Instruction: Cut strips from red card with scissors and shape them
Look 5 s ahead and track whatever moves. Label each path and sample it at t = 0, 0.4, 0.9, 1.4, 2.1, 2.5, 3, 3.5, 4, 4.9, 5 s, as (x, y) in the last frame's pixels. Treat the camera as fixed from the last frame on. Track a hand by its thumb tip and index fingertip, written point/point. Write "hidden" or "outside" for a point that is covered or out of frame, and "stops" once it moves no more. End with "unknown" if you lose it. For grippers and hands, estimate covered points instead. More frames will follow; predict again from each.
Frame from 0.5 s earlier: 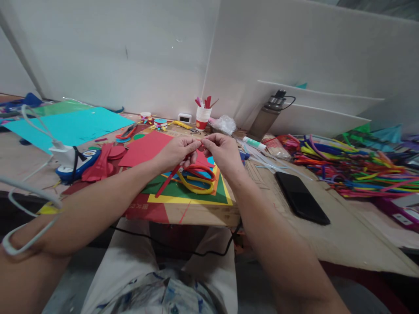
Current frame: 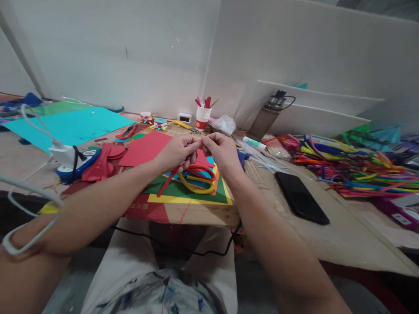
red card strip: (181, 164) (181, 165) (181, 167) (185, 169) (187, 165) (187, 168) (186, 167) (188, 165) (183, 166) (191, 168) (194, 165)
left hand: (204, 142)/(201, 153) (203, 143)/(200, 151) (206, 148)/(206, 154) (203, 151)/(205, 158) (206, 151)/(204, 158) (206, 153)/(205, 157) (203, 155)/(203, 159) (207, 150)/(205, 156) (205, 147)/(207, 156) (206, 158)/(206, 164) (206, 159)/(206, 165)
right hand: (200, 134)/(203, 143) (205, 136)/(203, 144) (205, 138)/(206, 146) (207, 136)/(209, 145) (202, 140)/(205, 148) (207, 136)/(205, 144) (221, 123)/(216, 135) (200, 141)/(201, 147) (202, 140)/(199, 147) (210, 130)/(208, 142) (212, 127)/(208, 142)

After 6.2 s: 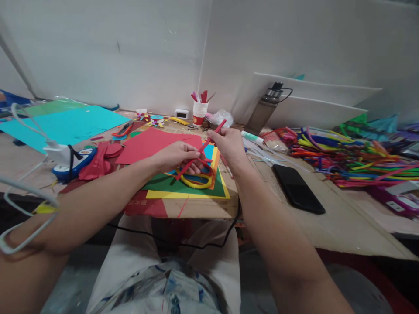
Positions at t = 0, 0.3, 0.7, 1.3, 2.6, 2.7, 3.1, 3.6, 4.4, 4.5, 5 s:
red card strip: (198, 153) (192, 148) (191, 146) (190, 140) (187, 141) stops
left hand: (204, 155)/(204, 161) (196, 149)/(196, 157) (184, 129)/(189, 145) (195, 132)/(192, 141) (192, 137)/(192, 141) (191, 137)/(192, 140) (192, 135)/(191, 141) (193, 138)/(190, 143) (190, 137)/(188, 140) (190, 137)/(187, 140) (191, 140)/(188, 143)
right hand: (207, 131)/(210, 140) (211, 123)/(221, 110) (193, 145)/(193, 155) (189, 140)/(189, 149) (188, 147)/(188, 153) (188, 146)/(190, 152) (189, 146)/(191, 153) (188, 144)/(189, 150) (188, 141)/(190, 149) (187, 145)/(189, 150) (188, 149)/(189, 156)

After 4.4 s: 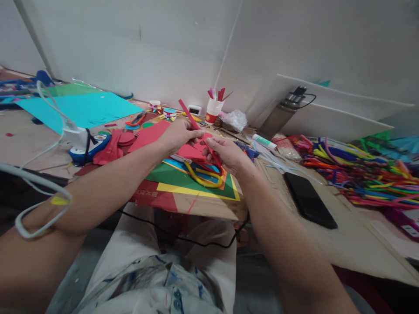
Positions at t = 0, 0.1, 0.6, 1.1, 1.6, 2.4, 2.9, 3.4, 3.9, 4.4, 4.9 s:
left hand: (205, 132)/(203, 135) (205, 133)/(202, 135) (205, 136)/(203, 139) (210, 137)/(206, 140) (211, 139)/(208, 141) (211, 137)/(208, 141) (210, 138)/(206, 142) (207, 136)/(203, 139) (205, 137)/(204, 139) (204, 137)/(204, 139) (203, 132)/(202, 136)
right hand: (203, 137)/(204, 145) (201, 141)/(202, 146) (201, 145)/(202, 152) (204, 144)/(202, 148) (204, 144)/(203, 150) (203, 144)/(203, 149) (203, 144)/(201, 149) (203, 137)/(200, 145) (203, 140)/(200, 149) stops

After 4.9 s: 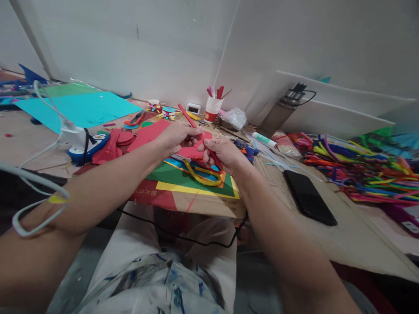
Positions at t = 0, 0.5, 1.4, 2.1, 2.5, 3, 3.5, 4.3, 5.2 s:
red card strip: (201, 138) (201, 136) (201, 137) (200, 139) (199, 139) (199, 139) (198, 141) (197, 145) (197, 147)
left hand: (202, 131)/(201, 134) (205, 131)/(202, 135) (204, 130)/(201, 132) (201, 122)/(197, 127) (198, 121)/(196, 125) (195, 118)/(194, 122) (194, 117)/(192, 120) (190, 116)/(187, 118) (188, 111)/(186, 116)
right hand: (201, 139)/(199, 149) (200, 137)/(200, 148) (197, 137)/(198, 149) (196, 138)/(198, 150) (196, 138)/(197, 150) (195, 139)/(197, 151) (195, 141)/(196, 152) stops

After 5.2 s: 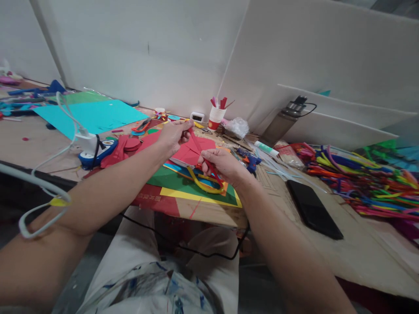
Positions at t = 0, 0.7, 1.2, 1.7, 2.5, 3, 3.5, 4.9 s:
red card strip: (202, 154) (202, 154) (204, 152) (198, 147) (204, 153) (203, 157) (203, 150) (205, 157)
left hand: (193, 120)/(191, 125) (189, 119)/(190, 124) (203, 124)/(198, 133) (195, 120)/(190, 127) (207, 137)/(200, 142) (186, 115)/(187, 124) (206, 133)/(200, 137) (232, 138)/(222, 144)
right hand: (198, 151)/(199, 162) (200, 151)/(200, 161) (201, 150)/(201, 160) (199, 153)/(199, 162) (200, 151)/(203, 157) (199, 153)/(200, 160) (204, 145)/(203, 152) (242, 117)/(231, 130)

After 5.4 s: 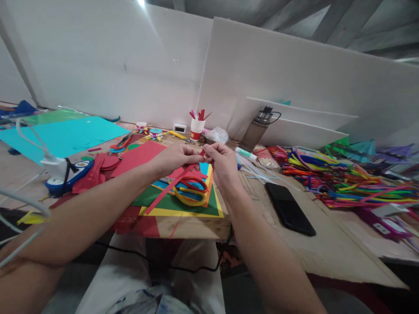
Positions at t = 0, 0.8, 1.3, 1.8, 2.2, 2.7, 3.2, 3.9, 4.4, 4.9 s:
red card strip: (175, 182) (178, 181) (182, 177) (188, 173) (197, 168) (195, 166) (194, 169) (192, 165) (194, 167) (189, 166)
left hand: (206, 157)/(202, 165) (200, 160)/(197, 167) (202, 165)/(198, 173) (200, 170)/(197, 176) (201, 174)/(198, 178) (201, 171)/(198, 174) (203, 169)/(200, 174) (200, 164)/(198, 169) (200, 167)/(198, 173) (203, 161)/(199, 170)
right hand: (204, 144)/(209, 153) (207, 138)/(201, 151) (201, 148)/(206, 158) (206, 145)/(209, 154) (215, 139)/(218, 149) (209, 140)/(208, 150) (208, 143)/(213, 153) (197, 155)/(203, 161) (214, 138)/(219, 150) (196, 154)/(205, 161)

